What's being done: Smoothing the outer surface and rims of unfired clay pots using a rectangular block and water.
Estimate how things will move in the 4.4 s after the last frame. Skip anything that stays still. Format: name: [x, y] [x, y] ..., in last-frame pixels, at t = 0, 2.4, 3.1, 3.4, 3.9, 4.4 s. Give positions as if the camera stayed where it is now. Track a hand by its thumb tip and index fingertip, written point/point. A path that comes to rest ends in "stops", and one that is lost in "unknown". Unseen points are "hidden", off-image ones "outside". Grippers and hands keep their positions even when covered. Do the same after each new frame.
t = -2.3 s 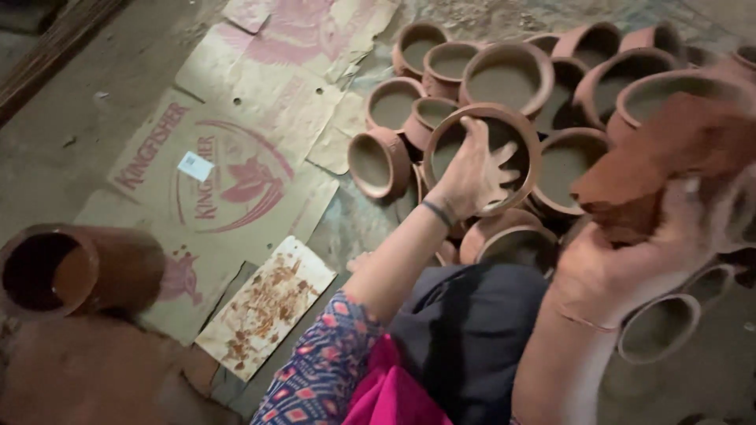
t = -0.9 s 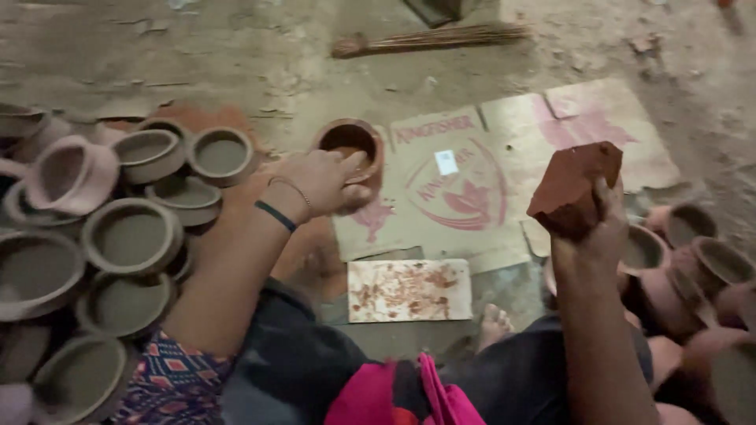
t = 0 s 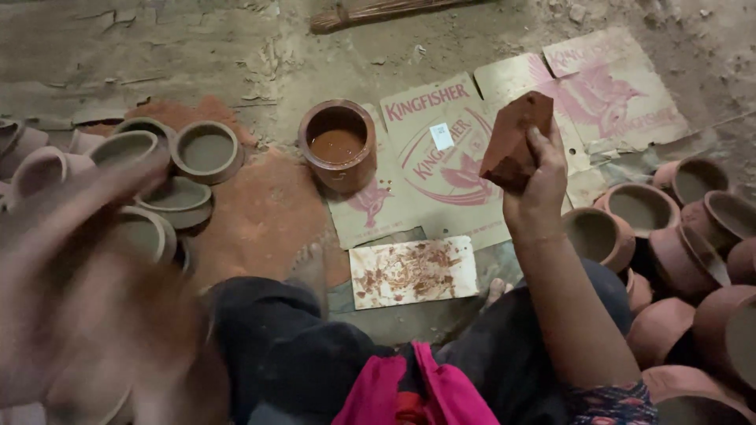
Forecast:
reddish-brown rectangular sponge block: [516, 139] [534, 129] [381, 158] [392, 157] [377, 166] [378, 175]
small shallow clay pot: [50, 177] hidden [77, 208] [69, 209] [26, 190] [345, 273]
left hand: [186, 212]/[174, 179] [170, 265]/[150, 226] [139, 228]/[83, 204] [128, 220]/[61, 206] [114, 216]/[83, 203] [330, 258]/[331, 258]
right hand: [532, 129]/[532, 100] [575, 113]/[557, 100] [382, 166]/[369, 137] [387, 167]/[379, 155] [375, 168]/[379, 160] [363, 166]/[379, 164]

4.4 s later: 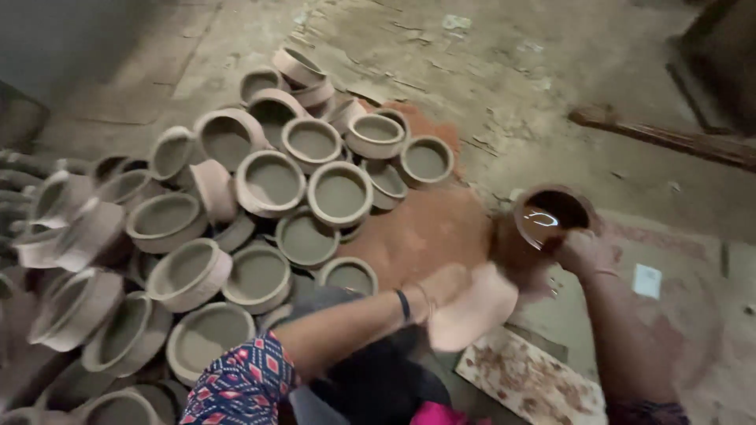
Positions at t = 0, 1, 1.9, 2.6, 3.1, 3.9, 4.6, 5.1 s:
reddish-brown rectangular sponge block: [560, 249] [565, 416] [554, 415] [550, 394] [641, 386] [647, 367] [585, 395] [590, 388]
small shallow clay pot: [472, 307] [532, 371] [537, 370] [545, 360] [545, 369] [552, 373] [545, 384] [546, 389]
left hand: [464, 285]/[463, 287] [494, 324]/[520, 329] [494, 330]/[525, 331] [493, 323]/[535, 336] [495, 329]/[534, 343] [500, 317]/[541, 337] [535, 366]/[557, 379] [567, 380]/[582, 389]
right hand: [553, 233]/[566, 240] outside/[583, 402] outside/[544, 403] [529, 418]/[531, 381] [627, 393]/[649, 370] [635, 404]/[655, 364] outside/[580, 392] outside/[590, 393]

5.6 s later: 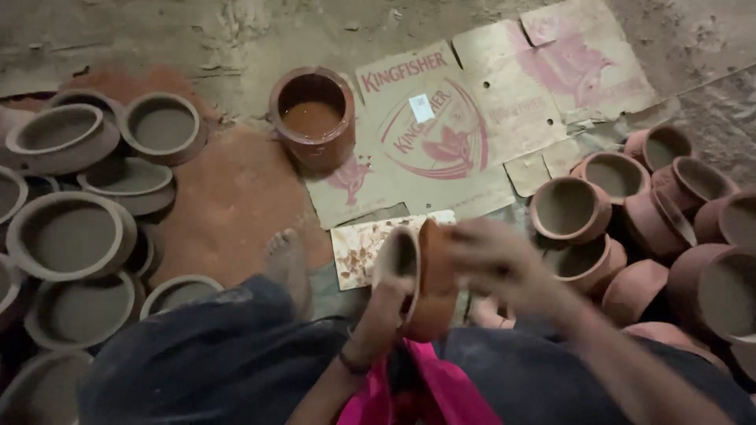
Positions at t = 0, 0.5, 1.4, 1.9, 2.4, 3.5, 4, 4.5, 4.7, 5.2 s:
reddish-brown rectangular sponge block: [439, 255] [435, 271] [429, 257] [425, 282] [412, 303] [432, 304] [453, 226] [477, 241] [449, 240] [372, 240]
small shallow clay pot: [418, 281] [417, 281] [413, 276] [413, 288] [405, 292] [408, 287] [412, 279] [383, 268] [393, 261] [391, 278]
left hand: [412, 265]/[439, 281] [418, 264]/[420, 237] [375, 254]/[428, 256] [377, 252]/[430, 260] [365, 241]/[419, 244] [369, 241]/[429, 254] [383, 249]/[433, 265] [374, 239]/[399, 246] [380, 239]/[405, 256] [363, 266]/[336, 255]
right hand: [461, 285]/[443, 251] [463, 298]/[445, 269] [450, 289]/[432, 256] [440, 301]/[423, 275] [434, 331]/[410, 308] [433, 345]/[403, 319] [461, 222]/[446, 206] [498, 232]/[478, 223] [464, 232]/[452, 224] [379, 254]/[369, 234]

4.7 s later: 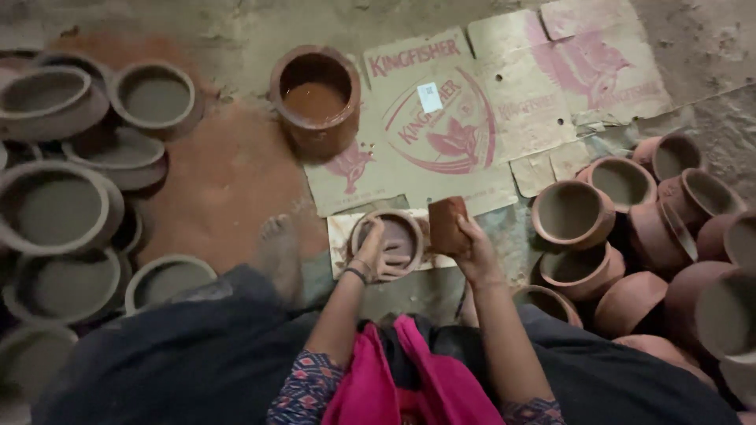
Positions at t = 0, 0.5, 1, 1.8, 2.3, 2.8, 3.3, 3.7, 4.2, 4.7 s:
reddish-brown rectangular sponge block: [448, 226] [369, 220] [430, 248] [424, 251] [394, 237] [403, 281] [389, 215] [404, 288] outside outside
small shallow clay pot: [387, 243] [385, 260] [376, 236] [386, 243] [380, 247] [387, 249] [385, 246] [390, 249] [419, 255] [579, 277]
left hand: [376, 219]/[400, 239] [357, 246]/[329, 233] [360, 252]/[323, 260] [361, 250]/[326, 249] [332, 231]/[308, 233] [338, 235]/[301, 230] [363, 241]/[338, 222] [363, 241]/[341, 222] [406, 217]/[416, 223] [522, 237]/[527, 243]
right hand: [465, 218]/[452, 209] [375, 235]/[366, 213] [428, 258]/[437, 238] [415, 262]/[428, 238] [383, 251]/[394, 227] [413, 302]/[397, 280] [402, 233]/[385, 220] [398, 300]/[406, 280] outside outside

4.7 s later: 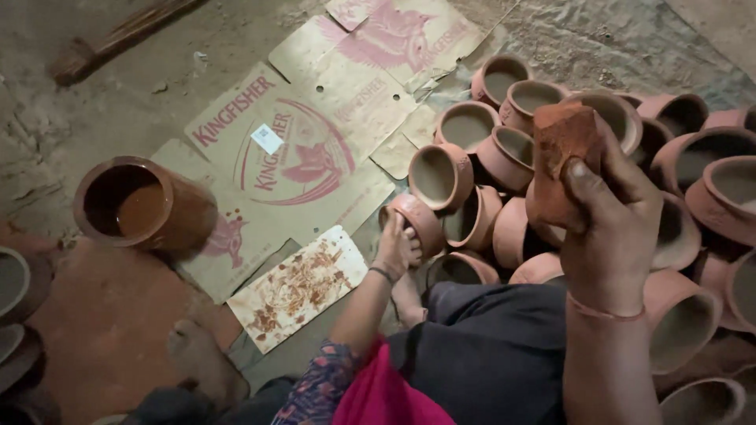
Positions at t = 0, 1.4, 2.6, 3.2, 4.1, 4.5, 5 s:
reddish-brown rectangular sponge block: [565, 163] [159, 202] [198, 187] [250, 258] [240, 280] [258, 218] [238, 201]
small shallow clay pot: [413, 228] [260, 266] stops
small shallow clay pot: hidden outside [181, 258] [243, 254] [246, 250] [242, 250] [261, 248]
left hand: [385, 210]/[406, 209] outside [106, 255]/[134, 262] [190, 277]/[213, 259] [174, 290]/[209, 252] [163, 299]/[201, 255] [206, 278]/[230, 257]
right hand: [576, 166]/[588, 117] [172, 207]/[152, 205] [196, 191]/[190, 186] [267, 270]/[245, 243] [261, 296]/[226, 280] [270, 238]/[259, 209] [232, 210]/[222, 190]

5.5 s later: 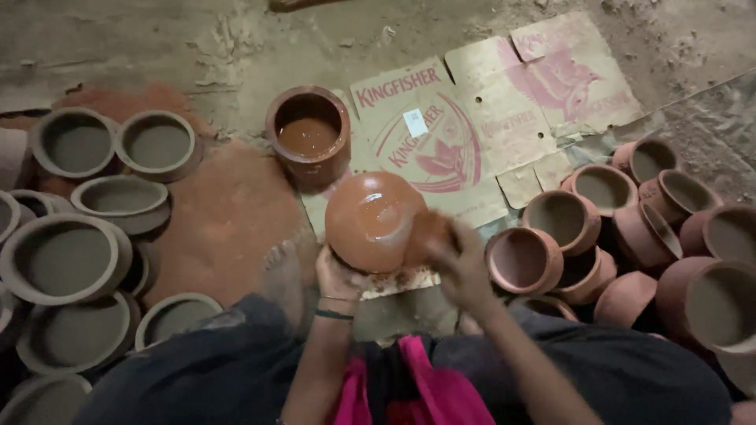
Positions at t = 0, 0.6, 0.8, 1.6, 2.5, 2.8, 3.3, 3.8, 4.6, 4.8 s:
reddish-brown rectangular sponge block: [429, 238] [410, 252] [399, 209] [402, 249] [424, 229] [401, 271] [408, 272] [411, 252] [423, 288] [421, 229]
small shallow clay pot: [376, 222] [385, 231] [392, 251] [394, 271] [406, 271] [398, 277] [398, 271] [393, 265] [394, 284] [405, 262]
left hand: [327, 231]/[349, 216] [335, 231]/[360, 216] [353, 231]/[377, 222] [358, 236]/[411, 241] [376, 250]/[417, 257] [365, 238]/[416, 248] [355, 233]/[417, 238] [354, 233]/[416, 247] [352, 233]/[407, 236] [369, 253]/[413, 251]
right hand: [431, 253]/[424, 230] [411, 275]/[400, 251] [407, 234]/[400, 203] [417, 282]/[399, 257] [434, 250]/[414, 227] [425, 306]/[401, 289] [426, 306]/[401, 285] [436, 278]/[411, 256] [420, 319]/[394, 305] [439, 252]/[413, 231]

